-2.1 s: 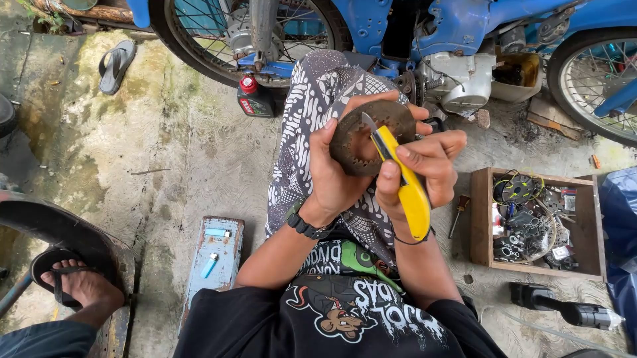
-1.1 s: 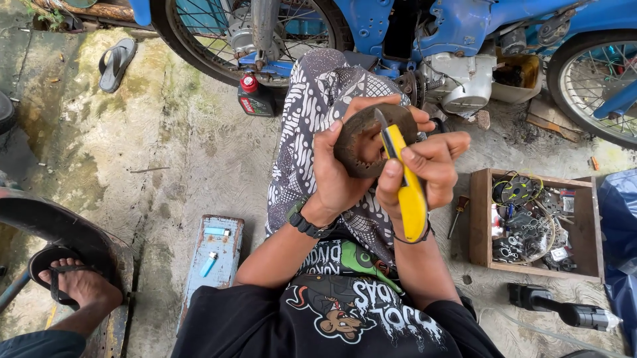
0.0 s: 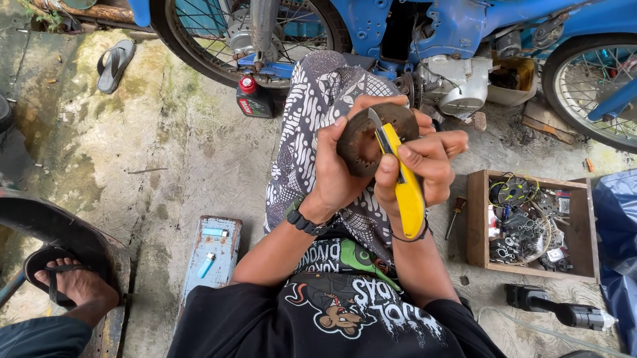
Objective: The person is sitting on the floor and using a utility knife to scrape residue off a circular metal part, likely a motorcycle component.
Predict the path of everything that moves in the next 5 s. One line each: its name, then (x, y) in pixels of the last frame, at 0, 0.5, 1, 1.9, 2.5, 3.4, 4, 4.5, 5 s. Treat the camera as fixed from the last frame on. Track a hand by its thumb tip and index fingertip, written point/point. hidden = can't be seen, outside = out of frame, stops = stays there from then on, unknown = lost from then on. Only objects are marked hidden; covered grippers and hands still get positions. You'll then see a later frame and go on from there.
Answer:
round metal clutch plate: (378, 140) (376, 141) (374, 143) (371, 145) (374, 149) (377, 149) (380, 150) stops
yellow utility knife: (403, 178) (407, 181) (407, 181) (408, 182) (403, 186) (403, 191) (411, 192) stops
left hand: (346, 119)/(402, 103) (337, 122)/(404, 103) (338, 122)/(400, 106) (310, 122)/(401, 112) (297, 137)/(406, 117) (296, 137)/(403, 119) (301, 145)/(405, 124) (309, 151)/(411, 126) (309, 153)/(411, 124)
right hand: (388, 153)/(405, 159) (392, 154)/(404, 160) (389, 155)/(404, 162) (378, 165)/(393, 170) (380, 163)/(399, 172) (373, 171)/(389, 176) (388, 169)/(406, 180) stops

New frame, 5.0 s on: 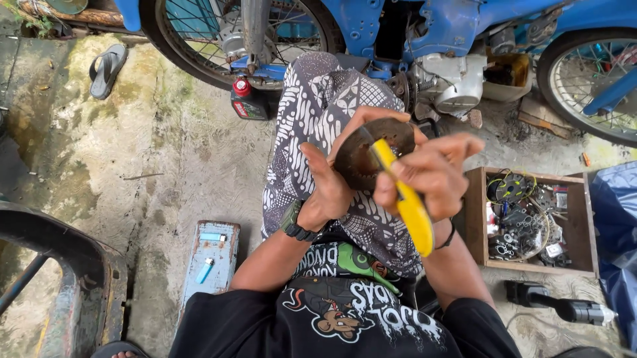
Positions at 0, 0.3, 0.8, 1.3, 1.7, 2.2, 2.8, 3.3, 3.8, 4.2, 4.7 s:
round metal clutch plate: (375, 154) (374, 154) (373, 154) (373, 155) (374, 155) (371, 154) (372, 156) (372, 156) (372, 156) (370, 151) (364, 143)
yellow utility knife: (405, 194) (391, 202) (397, 204) (399, 204) (412, 195) (400, 200) (407, 195) (411, 193) (408, 192) (431, 188) (424, 189)
left hand: (300, 155)/(402, 124) (296, 153)/(401, 125) (293, 153)/(402, 125) (292, 151)/(401, 126) (298, 152)/(404, 128) (294, 153)/(398, 126) (294, 153)/(401, 126) (298, 156)/(402, 128) (300, 157)/(400, 127) (312, 137)/(393, 111) (329, 143)/(378, 96)
right hand: (385, 170)/(399, 178) (366, 184)/(382, 187) (372, 179)/(387, 187) (372, 181)/(388, 187) (394, 170)/(406, 178) (380, 178)/(395, 187) (386, 171)/(403, 182) (390, 169)/(406, 178) (387, 169)/(402, 177) (413, 176)/(431, 161) (409, 286)/(419, 155)

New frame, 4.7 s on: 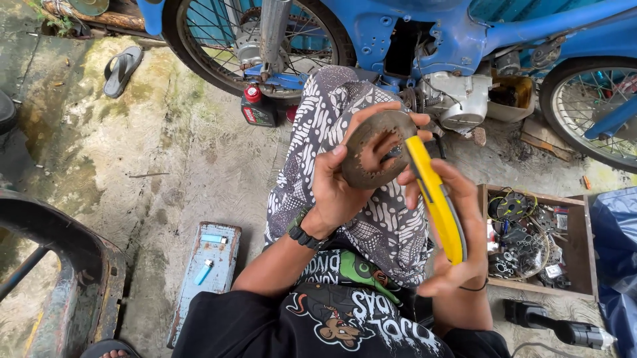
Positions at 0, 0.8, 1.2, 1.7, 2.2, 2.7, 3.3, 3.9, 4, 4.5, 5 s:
yellow utility knife: (436, 197) (399, 181) (394, 184) (390, 186) (384, 190) (387, 184) (390, 179) (381, 189) (395, 180) (397, 174) (392, 177)
left hand: (345, 147)/(395, 105) (327, 144)/(392, 102) (343, 146)/(400, 111) (344, 148)/(404, 114) (340, 145)/(406, 115) (340, 149)/(404, 118) (341, 149)/(406, 119) (339, 149)/(403, 119) (344, 151)/(406, 122) (345, 148)/(408, 119) (341, 147)/(404, 116)
right hand: (417, 291)/(432, 163) (397, 206)/(416, 181) (392, 195)/(394, 166) (388, 194)/(393, 178) (380, 198)/(384, 177) (383, 192)/(389, 171) (385, 184)/(393, 168) (379, 193)/(385, 174) (392, 184)/(400, 168) (394, 179)/(400, 160) (387, 182)/(395, 163)

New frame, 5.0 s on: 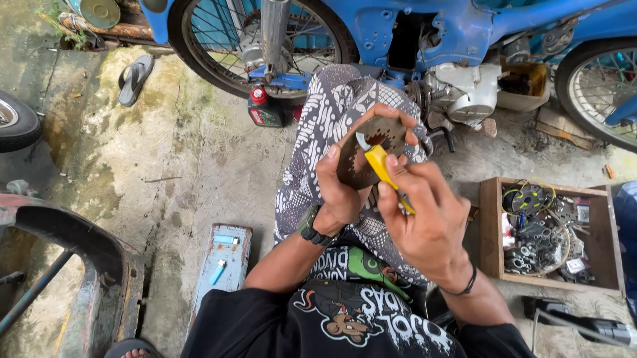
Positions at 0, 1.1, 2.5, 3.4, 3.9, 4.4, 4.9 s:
yellow utility knife: (388, 176) (389, 173) (380, 187) (374, 186) stops
left hand: (335, 149)/(398, 114) (331, 151)/(395, 117) (324, 151)/(390, 113) (326, 149)/(392, 116) (302, 150)/(391, 113) (293, 163)/(393, 117) (292, 160)/(391, 114)
right hand: (385, 181)/(390, 162) (388, 178)/(393, 160) (378, 193)/(381, 174) (370, 193)/(375, 172) (374, 193)/(374, 171) (372, 198)/(372, 175) (374, 193)/(373, 171)

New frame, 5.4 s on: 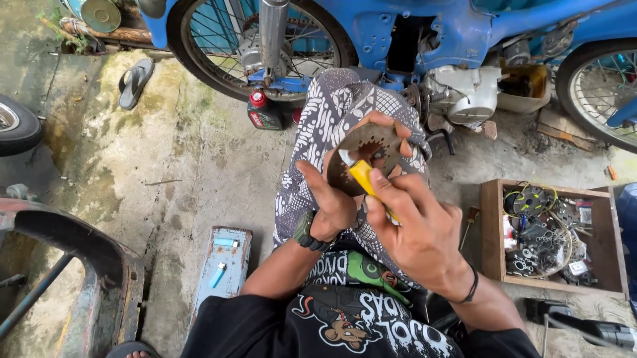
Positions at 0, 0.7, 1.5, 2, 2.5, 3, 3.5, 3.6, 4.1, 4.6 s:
round metal clutch plate: (364, 159) (365, 160) (366, 158) (370, 152) (368, 147) (366, 150) (376, 143) (376, 145) (424, 160) (405, 148)
yellow utility knife: (373, 188) (378, 182) (373, 192) (417, 183) (467, 170) (452, 174) (458, 171) (456, 171) (500, 166) (460, 125)
left hand: (290, 166)/(389, 123) (293, 164)/(391, 123) (290, 163)/(387, 119) (325, 143)/(388, 101) (314, 129)/(378, 95) (318, 138)/(378, 95) (328, 123)/(375, 87) (326, 129)/(377, 91) (380, 165)/(414, 138) (368, 122)/(419, 115)
right hand: (375, 196)/(375, 173) (376, 188)/(378, 166) (371, 197)/(376, 178) (414, 187)/(424, 167) (466, 180)/(467, 151) (441, 177)/(449, 155) (448, 171)/(454, 153) (440, 170)/(452, 149) (460, 154)/(495, 134) (426, 125)/(437, 116)

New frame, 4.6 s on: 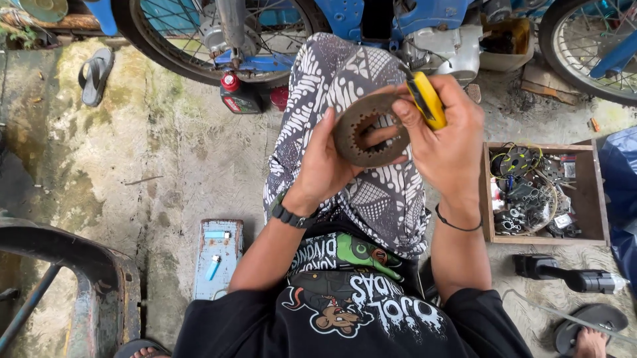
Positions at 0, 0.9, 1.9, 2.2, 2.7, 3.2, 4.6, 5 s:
round metal clutch plate: (373, 130) (361, 126) (351, 135) (349, 136) (347, 140) (342, 138) stops
yellow utility knife: (426, 99) (387, 145) (374, 154) (372, 153) (370, 157) (364, 162) stops
left hand: (332, 107)/(385, 92) (328, 119)/(374, 76) (311, 127)/(356, 93) (314, 130)/(353, 92) (314, 138)/(348, 103) (304, 140)/(340, 109) (295, 144)/(333, 116) (301, 142)/(339, 100)
right hand: (391, 103)/(402, 92) (379, 144)/(391, 138) (368, 156)/(380, 152) (362, 156)/(374, 150) (357, 162)/(372, 161) (353, 163)/(365, 160) (350, 160)/(362, 159) (353, 162)/(363, 154)

